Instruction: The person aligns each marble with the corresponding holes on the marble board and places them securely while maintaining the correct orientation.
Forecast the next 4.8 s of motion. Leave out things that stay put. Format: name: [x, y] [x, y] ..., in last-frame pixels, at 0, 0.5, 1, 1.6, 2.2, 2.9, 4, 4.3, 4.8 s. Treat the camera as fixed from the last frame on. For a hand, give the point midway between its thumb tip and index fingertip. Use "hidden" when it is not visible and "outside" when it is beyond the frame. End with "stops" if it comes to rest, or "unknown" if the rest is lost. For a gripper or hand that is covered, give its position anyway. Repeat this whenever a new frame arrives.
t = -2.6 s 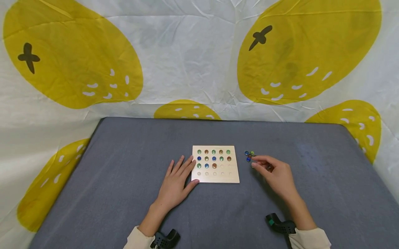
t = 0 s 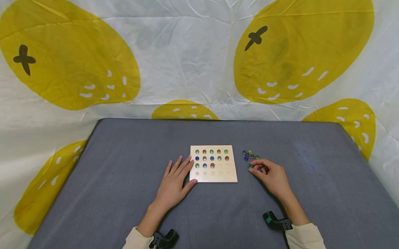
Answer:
green glass marble: [251, 167] [251, 166] [250, 163] [243, 162] [234, 161] [223, 164] stops
right hand: [255, 169] [255, 167] [254, 165] [246, 162] [237, 163] [227, 166] [224, 167] stops

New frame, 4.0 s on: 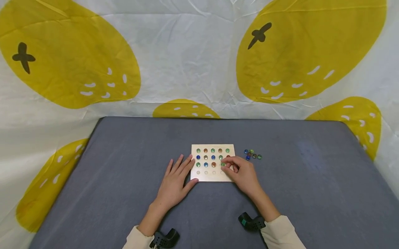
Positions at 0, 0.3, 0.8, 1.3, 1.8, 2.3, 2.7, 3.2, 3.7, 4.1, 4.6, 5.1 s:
right hand: [226, 166] [225, 166] [225, 166] [225, 166] [225, 166] [225, 166] [228, 163] [246, 154] [262, 150] [268, 152] [265, 155] [264, 156]

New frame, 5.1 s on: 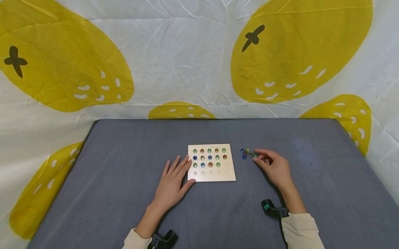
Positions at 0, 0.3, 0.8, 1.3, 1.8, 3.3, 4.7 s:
green glass marble: [256, 156] [255, 156] [255, 156] [255, 157] [254, 157] [255, 155] [239, 159]
right hand: [259, 156] [259, 158] [259, 158] [259, 159] [259, 158] [259, 156] [242, 160]

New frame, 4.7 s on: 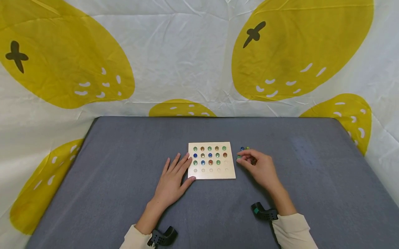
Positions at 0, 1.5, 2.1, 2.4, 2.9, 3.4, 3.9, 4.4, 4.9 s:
green glass marble: [239, 157] [227, 161] stops
right hand: [242, 158] [230, 163] [230, 162] [230, 164] [230, 164] [230, 163] [230, 163] [238, 158] [261, 149]

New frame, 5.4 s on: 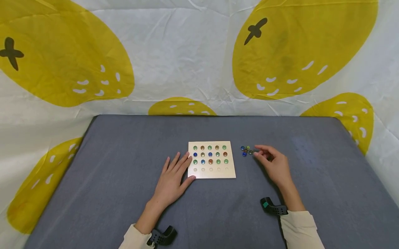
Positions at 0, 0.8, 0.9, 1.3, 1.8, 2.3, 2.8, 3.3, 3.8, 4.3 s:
smoky amber glass marble: [251, 152] [252, 154] [252, 154] [251, 155] [251, 155] [251, 155] [253, 153] [249, 152] [243, 153] [232, 153]
right hand: [260, 151] [256, 156] [256, 156] [256, 156] [255, 156] [255, 156] [257, 155] [254, 154] [246, 154] [236, 156]

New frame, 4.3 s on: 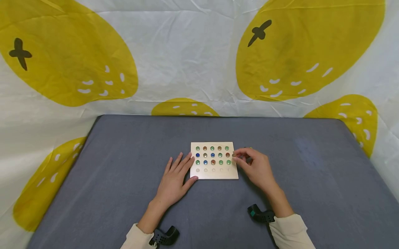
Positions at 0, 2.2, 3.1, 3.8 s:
smoky amber glass marble: [234, 155] [203, 168] [199, 169] [198, 169]
right hand: [239, 157] [205, 170] [201, 170] [201, 171]

